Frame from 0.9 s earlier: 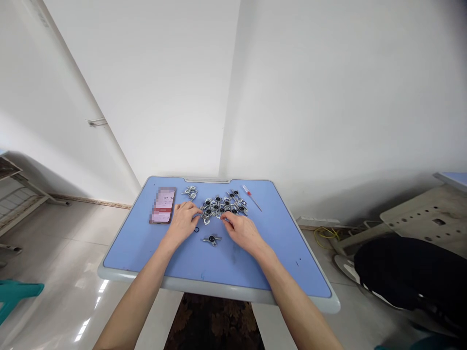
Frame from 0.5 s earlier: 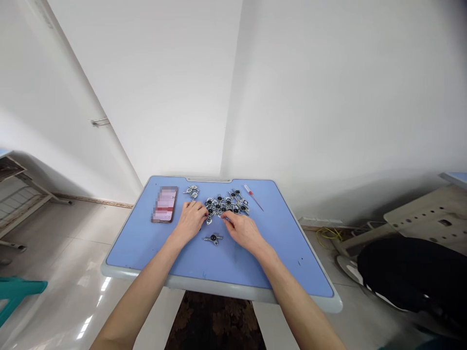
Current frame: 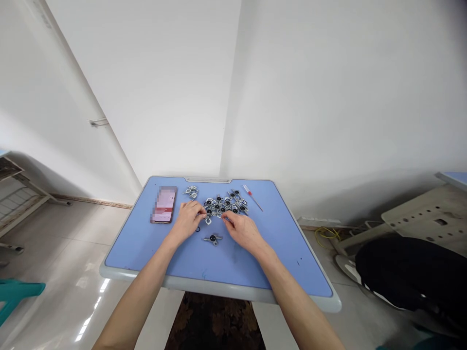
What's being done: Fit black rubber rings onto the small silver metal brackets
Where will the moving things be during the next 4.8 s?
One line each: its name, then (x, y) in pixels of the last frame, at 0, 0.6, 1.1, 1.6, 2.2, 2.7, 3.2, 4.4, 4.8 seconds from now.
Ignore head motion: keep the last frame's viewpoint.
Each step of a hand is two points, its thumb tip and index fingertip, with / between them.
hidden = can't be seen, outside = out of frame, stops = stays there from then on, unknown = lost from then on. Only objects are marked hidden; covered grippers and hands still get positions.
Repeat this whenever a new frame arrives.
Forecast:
left hand: (204, 214)/(205, 217) (214, 226)/(215, 231) (209, 223)/(213, 226) (208, 240)/(212, 239) (210, 238)/(214, 237) (209, 237)/(216, 238) (210, 238)/(215, 239) (192, 227)/(193, 221) (192, 223)/(197, 221)
right hand: (226, 219)/(221, 219) (220, 227)/(218, 229) (222, 237)/(220, 242) (221, 238)/(219, 241) (223, 230)/(221, 234) (226, 224)/(223, 227) (224, 237)/(223, 243) (232, 215)/(230, 218) (231, 215)/(229, 219)

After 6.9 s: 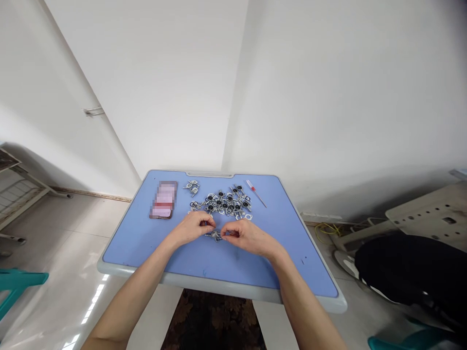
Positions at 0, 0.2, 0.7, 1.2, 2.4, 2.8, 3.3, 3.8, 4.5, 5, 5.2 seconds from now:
small silver ring plate: hidden hidden hidden hidden hidden (194, 207) (194, 207) (192, 212) (214, 216) (219, 219) (218, 218)
left hand: (212, 228)/(215, 230) (212, 228)/(216, 231) (212, 226)/(214, 229) (217, 239)/(216, 232) (211, 235)/(215, 233) (205, 218)/(207, 218) (190, 212)/(195, 212) (190, 215)/(193, 213) (215, 214)/(212, 208) (220, 218)/(215, 219) (219, 216)/(213, 217)
right hand: (227, 236)/(223, 242) (225, 233)/(221, 238) (225, 220)/(222, 223) (232, 214)/(226, 213) (232, 238)/(221, 238) (237, 221)/(233, 226) (246, 211)/(241, 214) (246, 212)/(240, 214) (222, 222)/(221, 227) stops

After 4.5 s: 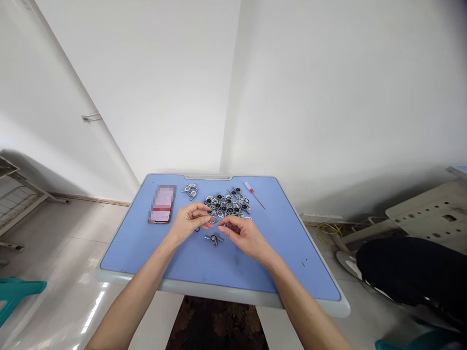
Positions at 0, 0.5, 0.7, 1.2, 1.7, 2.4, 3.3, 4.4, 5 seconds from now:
small silver ring plate: (212, 220) (217, 223) (217, 222) (217, 227) (216, 236) (216, 234) (213, 237) (216, 244) (217, 249)
left hand: (213, 218)/(210, 212) (218, 222)/(214, 222) (217, 219)/(211, 220) (215, 230)/(212, 230) (211, 229)/(214, 228) (209, 230)/(215, 232) (211, 248)/(213, 234) (212, 243)/(213, 243) (210, 244)/(211, 248)
right hand: (220, 226)/(219, 231) (219, 223)/(218, 225) (217, 224)/(219, 229) (221, 227)/(223, 231) (222, 244)/(222, 249) (222, 237)/(219, 242) (225, 238)/(215, 233) (226, 244)/(227, 248) (228, 250)/(230, 255)

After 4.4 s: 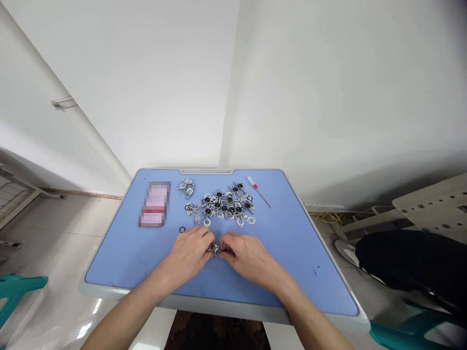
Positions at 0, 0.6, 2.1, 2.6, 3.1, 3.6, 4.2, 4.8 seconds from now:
silver metal bracket with black center: (215, 249) (215, 252) (218, 226) stops
small silver ring plate: (215, 248) (216, 252) (237, 240) (225, 235) (215, 236) (220, 222) stops
left hand: (211, 248)/(212, 249) (208, 250)/(209, 255) (207, 250)/(213, 260) (211, 244)/(212, 249) (213, 238)/(213, 240) (212, 229)/(215, 222) (218, 229)/(222, 216) (215, 224)/(220, 224)
right hand: (226, 250)/(228, 255) (229, 256)/(230, 262) (237, 242)/(234, 244) (228, 237)/(224, 236) (221, 236)/(219, 238) (224, 226)/(225, 228) (226, 222)/(227, 225) (225, 221)/(221, 220)

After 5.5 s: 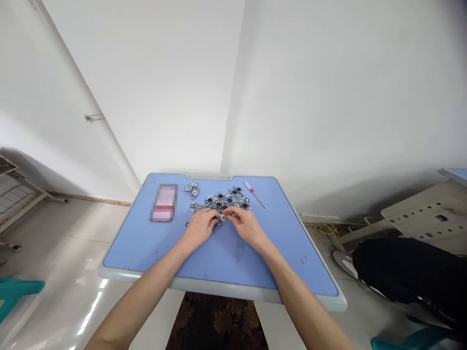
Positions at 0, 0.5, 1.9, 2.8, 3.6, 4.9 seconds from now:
silver metal bracket with black center: (220, 221) (219, 222) (220, 222) (219, 228) (223, 251) (223, 244)
left hand: (216, 219)/(221, 220) (214, 218)/(221, 220) (219, 222)/(224, 218) (218, 230)/(221, 227) (219, 248)/(220, 253) (220, 244)/(219, 247)
right hand: (229, 215)/(222, 214) (226, 217)/(218, 216) (230, 219)/(226, 221) (228, 228)/(226, 230) (233, 252)/(232, 254) (232, 250)/(233, 251)

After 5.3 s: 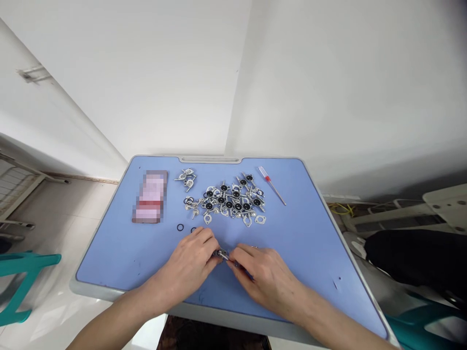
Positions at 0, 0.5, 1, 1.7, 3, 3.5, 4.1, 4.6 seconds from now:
right hand: (233, 260)/(235, 269) (231, 263)/(233, 272) (231, 255)/(228, 257) (233, 256)/(232, 260) (234, 259)/(229, 255) (228, 267)/(229, 266) stops

